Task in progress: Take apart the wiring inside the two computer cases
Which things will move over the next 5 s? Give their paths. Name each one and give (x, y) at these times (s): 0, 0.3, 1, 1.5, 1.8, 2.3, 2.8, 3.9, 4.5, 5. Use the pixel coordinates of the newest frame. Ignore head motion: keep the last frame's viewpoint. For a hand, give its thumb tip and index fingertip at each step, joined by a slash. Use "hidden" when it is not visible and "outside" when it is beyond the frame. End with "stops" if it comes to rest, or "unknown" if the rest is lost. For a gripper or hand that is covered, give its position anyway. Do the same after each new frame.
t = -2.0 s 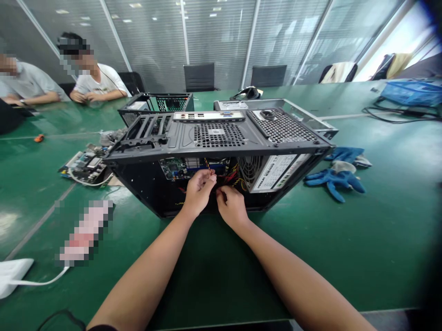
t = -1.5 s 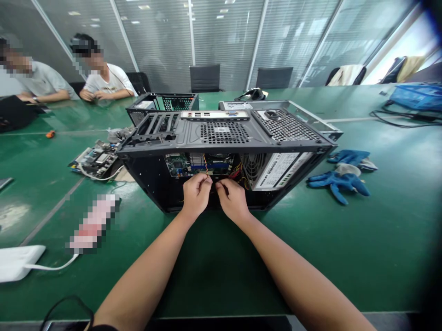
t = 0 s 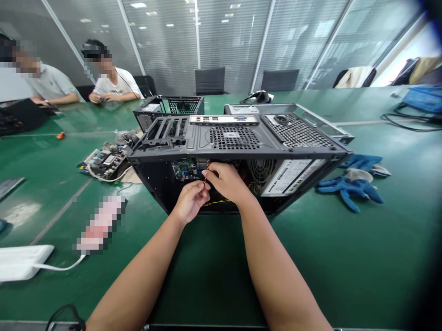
right hand: (203, 172)/(212, 181) (202, 175)/(206, 183) (205, 175)/(210, 184) (202, 175)/(204, 181) (202, 174)/(204, 181) (201, 174)/(208, 183) (203, 172)/(211, 181) (202, 173)/(209, 180) (201, 173)/(210, 181) (200, 171)/(202, 179)

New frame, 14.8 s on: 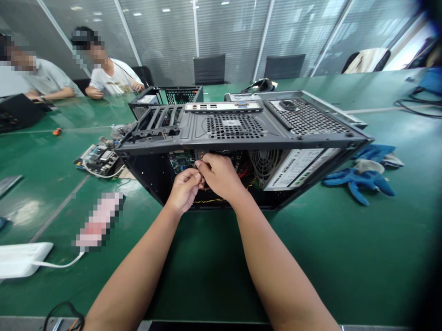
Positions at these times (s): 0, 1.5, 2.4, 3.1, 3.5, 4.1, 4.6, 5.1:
right hand: (197, 162)/(205, 174) (195, 163)/(201, 174) (196, 161)/(199, 169) (195, 161)/(199, 170) (197, 160)/(198, 169) (197, 160)/(199, 171) (194, 161)/(200, 174) (195, 161)/(199, 168)

